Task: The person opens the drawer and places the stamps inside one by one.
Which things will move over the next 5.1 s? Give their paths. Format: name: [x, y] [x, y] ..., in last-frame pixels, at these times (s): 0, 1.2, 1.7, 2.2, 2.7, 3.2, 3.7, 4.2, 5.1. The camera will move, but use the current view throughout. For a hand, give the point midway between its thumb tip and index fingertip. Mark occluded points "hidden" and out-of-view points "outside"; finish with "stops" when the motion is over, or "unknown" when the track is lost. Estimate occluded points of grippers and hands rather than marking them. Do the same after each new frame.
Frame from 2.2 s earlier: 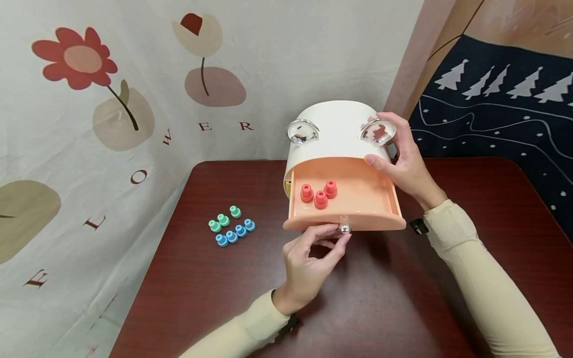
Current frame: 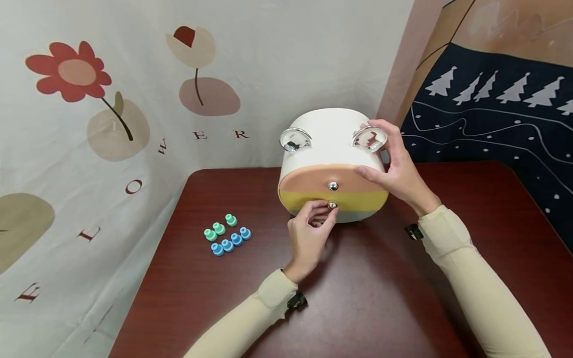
yellow drawer with silver knob: [333, 202] [334, 206] [334, 215] [336, 222] stops
left hand: [327, 207] [328, 217] [328, 237] [330, 257] [326, 262] [306, 258] [274, 257] [242, 236] [235, 233]

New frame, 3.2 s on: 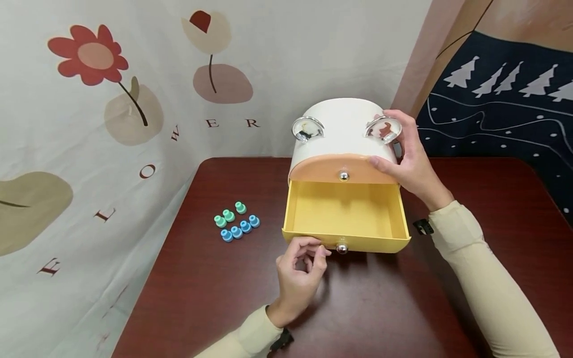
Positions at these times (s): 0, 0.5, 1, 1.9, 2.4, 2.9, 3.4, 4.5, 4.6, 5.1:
blue stamp: [253, 221] [253, 221] [253, 221] [253, 221] [253, 221] [259, 223] [258, 215] [292, 202] [296, 202] [311, 207]
left hand: [316, 248] [285, 245] [253, 224] [245, 222] [245, 221] [249, 223] [247, 216] [280, 202] [286, 202] [301, 205]

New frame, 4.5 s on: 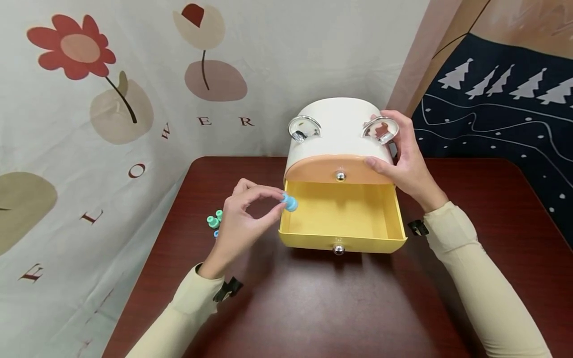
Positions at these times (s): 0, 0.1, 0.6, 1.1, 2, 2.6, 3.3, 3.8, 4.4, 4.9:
blue stamp: [290, 203] [294, 203] [308, 208] stops
left hand: [277, 203] [283, 203] [298, 206] [301, 211] [291, 197] [252, 195] [227, 221] [232, 228] [230, 226] [229, 221]

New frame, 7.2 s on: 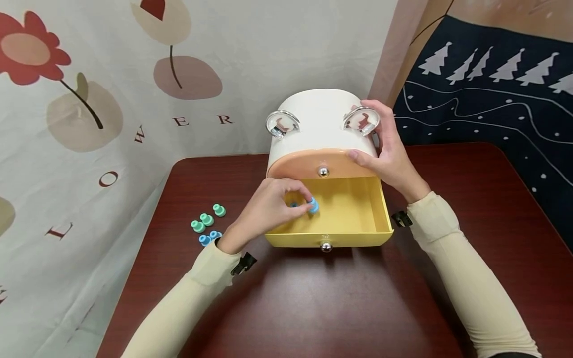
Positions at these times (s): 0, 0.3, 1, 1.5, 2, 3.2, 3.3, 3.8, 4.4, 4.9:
left hand: [304, 205] [306, 209] [301, 205] [282, 197] [255, 203] [207, 234] [205, 236] [204, 239] [205, 239] [209, 233]

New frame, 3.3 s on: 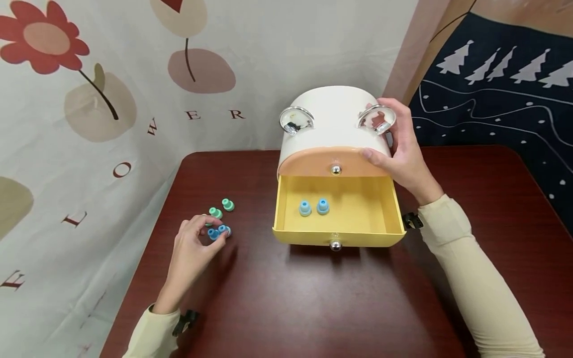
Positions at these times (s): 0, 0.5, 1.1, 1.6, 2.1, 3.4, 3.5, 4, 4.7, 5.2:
blue stamp: [225, 231] [225, 231] [227, 230] [230, 229] [229, 224] [280, 206] [288, 207] [309, 209] [316, 217] [316, 218]
left hand: [215, 230] [213, 233] [214, 234] [218, 228] [216, 225] [267, 207] [275, 207] [299, 209] [306, 218] [306, 218]

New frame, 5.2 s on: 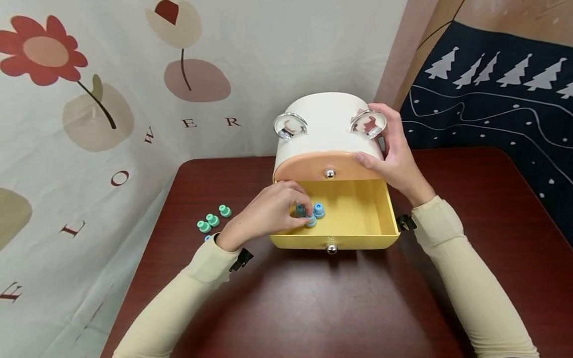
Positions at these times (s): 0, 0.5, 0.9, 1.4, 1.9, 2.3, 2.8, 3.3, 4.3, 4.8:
blue stamp: [208, 239] [208, 239] [208, 239] [208, 239] [208, 239] [208, 239] [213, 241] [214, 242] [234, 220] [270, 206]
left hand: [301, 221] [294, 210] [267, 201] [237, 216] [220, 229] [207, 237] [201, 245] [203, 244] [219, 219] [256, 206]

